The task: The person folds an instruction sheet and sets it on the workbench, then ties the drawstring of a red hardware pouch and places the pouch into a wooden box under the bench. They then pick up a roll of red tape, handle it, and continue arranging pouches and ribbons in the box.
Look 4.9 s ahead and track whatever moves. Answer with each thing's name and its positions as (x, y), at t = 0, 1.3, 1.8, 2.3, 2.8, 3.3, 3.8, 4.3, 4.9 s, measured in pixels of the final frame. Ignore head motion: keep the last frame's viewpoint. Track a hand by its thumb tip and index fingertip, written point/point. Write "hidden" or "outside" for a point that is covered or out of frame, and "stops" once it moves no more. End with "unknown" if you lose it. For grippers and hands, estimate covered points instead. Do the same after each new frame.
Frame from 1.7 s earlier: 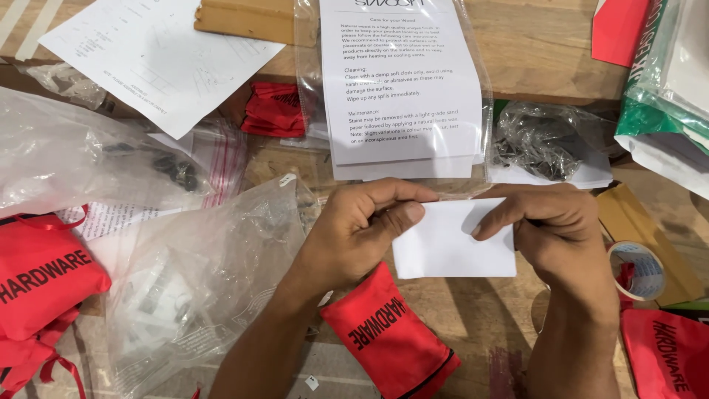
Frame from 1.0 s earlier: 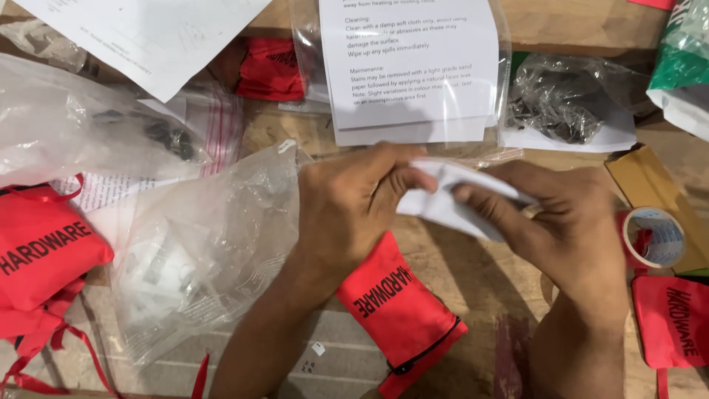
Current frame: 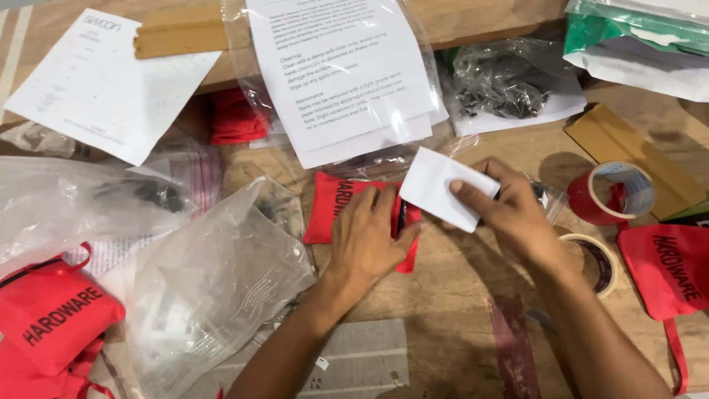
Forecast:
folded white instruction sheet: (446, 188) (412, 226) hidden hidden hidden hidden hidden hidden hidden
red zippered HARDWARE pouch: (357, 216) (347, 220) (360, 224) (367, 222) (378, 222) (379, 225) (366, 232) (370, 235) (364, 242)
left hand: (408, 217)/(388, 185) (390, 217)/(387, 189) (406, 236)/(413, 205) (408, 232)/(405, 191) (416, 240)/(404, 184) (411, 245)/(402, 201) (384, 271)/(375, 233) (374, 254)/(370, 209) (349, 279)/(348, 254)
right hand: (457, 185)/(456, 184) (410, 233)/(408, 226) (410, 256)/(398, 242) (410, 267)/(406, 257) (540, 273)/(553, 262) (591, 277)/(605, 267) (513, 279)/(514, 267) (509, 290)/(506, 276) (377, 301)/(380, 281)

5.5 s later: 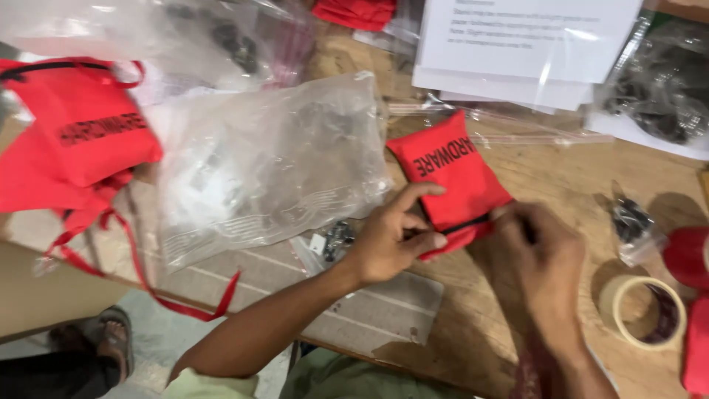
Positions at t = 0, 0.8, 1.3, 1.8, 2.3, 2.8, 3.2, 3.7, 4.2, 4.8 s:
red zippered HARDWARE pouch: (452, 183) (474, 144) stops
red ribbon: hidden hidden (243, 287) (256, 284) (306, 345) (360, 375) (391, 375) outside outside outside
small white strip: hidden hidden hidden hidden hidden hidden hidden (319, 359) outside outside
left hand: (445, 244)/(442, 190) (343, 289)/(338, 272) (169, 281)/(132, 276) (287, 294)/(291, 293) (341, 335)/(374, 365) (351, 322)/(381, 346) (405, 361)/(431, 378) (342, 349)/(366, 352) outside/(303, 333) outside

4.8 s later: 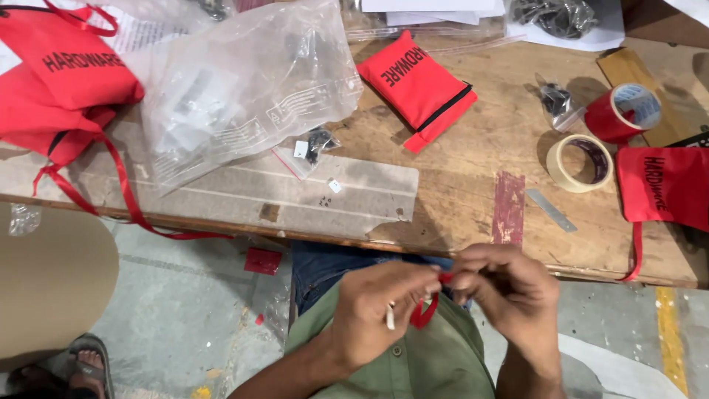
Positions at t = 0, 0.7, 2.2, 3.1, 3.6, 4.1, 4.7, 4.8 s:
red ribbon: (427, 308) (426, 294) (397, 302) (429, 315) (433, 319) (438, 323) (441, 290) (441, 287)
small white strip: (390, 318) (371, 258) (303, 238) stops
left hand: (430, 285)/(434, 265) (411, 264)/(360, 191) (306, 242)/(292, 226) (388, 292)/(395, 278) (397, 278)/(378, 287) (390, 299)/(399, 276) (403, 275)/(383, 279) (408, 258)/(382, 266)
right hand: (468, 276)/(471, 254) (455, 270)/(445, 266) (402, 264)/(395, 256) (406, 285)/(401, 241) (393, 289)/(394, 268) (409, 289)/(405, 286) (407, 292)/(405, 279) (413, 286)/(411, 273)

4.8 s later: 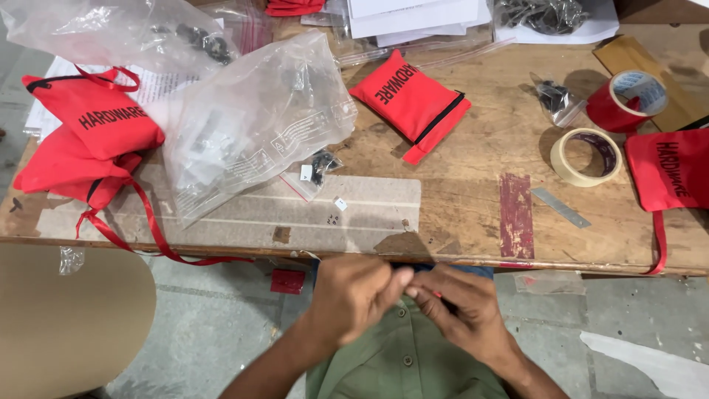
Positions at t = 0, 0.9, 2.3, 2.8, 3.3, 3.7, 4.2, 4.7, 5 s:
red zippered HARDWARE pouch: (410, 104) (433, 190) (430, 194) stops
red ribbon: (438, 295) (451, 280) (460, 284) stops
left hand: (406, 267)/(381, 277) (428, 249)/(427, 244) (416, 266)/(419, 251) (414, 262)/(416, 247) (410, 264)/(415, 252) (409, 264)/(413, 256) (408, 265)/(412, 254) stops
right hand: (414, 295)/(411, 282) (455, 246)/(453, 237) (456, 253)/(451, 244) (454, 256)/(448, 248) (452, 257)/(446, 249) stops

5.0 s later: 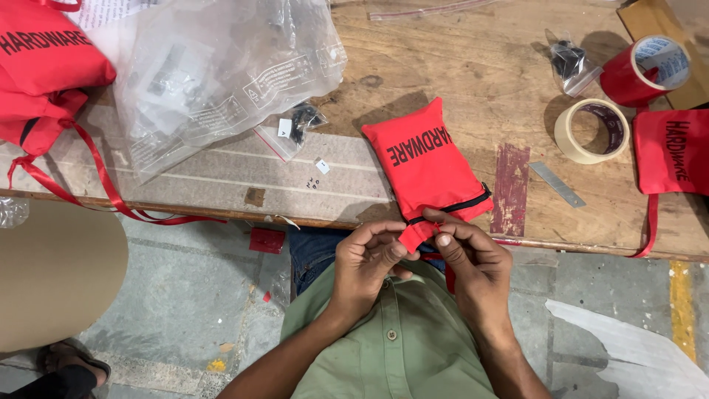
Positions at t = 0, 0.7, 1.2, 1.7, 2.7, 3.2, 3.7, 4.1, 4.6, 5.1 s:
red ribbon: (448, 268) (447, 269) (450, 271) (448, 274) (421, 254) (408, 245) (404, 251) (387, 253) (371, 257) (381, 227)
left hand: (400, 245)/(404, 228) (397, 243)/(399, 232) (393, 245)/(400, 231) (396, 243)/(400, 234) (399, 243)/(401, 238) (402, 246)/(397, 228) (382, 238)/(384, 240) (345, 230)/(346, 231) (335, 234)/(353, 234) (353, 229)/(361, 239)
right hand: (443, 239)/(436, 230) (443, 240)/(436, 230) (446, 240)/(440, 229) (444, 242)/(437, 231) (419, 266)/(426, 246) (421, 260)/(450, 228) (413, 261)/(439, 219) (401, 273)/(412, 231) (382, 274)/(382, 233) (400, 248)/(391, 211)

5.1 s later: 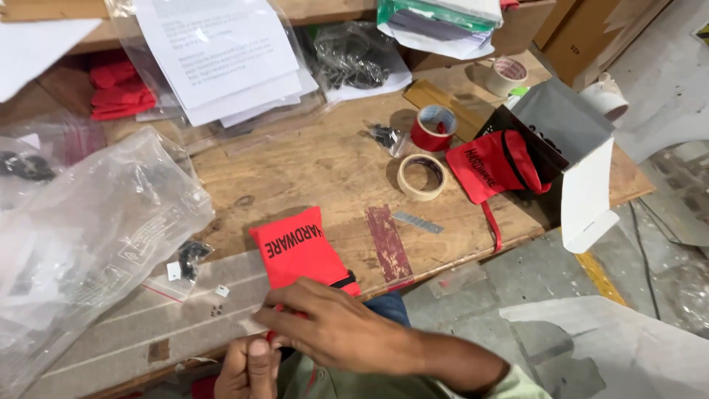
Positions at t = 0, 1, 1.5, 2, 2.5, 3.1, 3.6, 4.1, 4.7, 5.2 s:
red zippered HARDWARE pouch: (302, 255) (280, 245) (299, 240) (320, 234) (268, 264) (300, 285) (305, 271) (314, 285) (301, 299) (282, 298)
red ribbon: (274, 330) (317, 137) (223, 291) (273, 285) (303, 271) (285, 286) (280, 211) (273, 245) (264, 291) (331, 221)
left hand: (256, 345)/(267, 352) (257, 150)/(269, 142) (290, 165)/(279, 190) (290, 178)/(298, 193) (292, 178)/(306, 188) (303, 199)/(318, 204) (315, 217)/(308, 219) (309, 236)/(292, 215) (307, 221)/(313, 227) (309, 202)/(304, 209)
right hand: (285, 341)/(264, 311) (306, 162)/(312, 160) (332, 159)/(338, 164) (339, 160)/(345, 162) (314, 212)/(316, 201) (320, 203)/(310, 194) (324, 189)/(315, 185) (320, 201)/(310, 202) (320, 238)/(323, 224) (315, 252)/(322, 244)

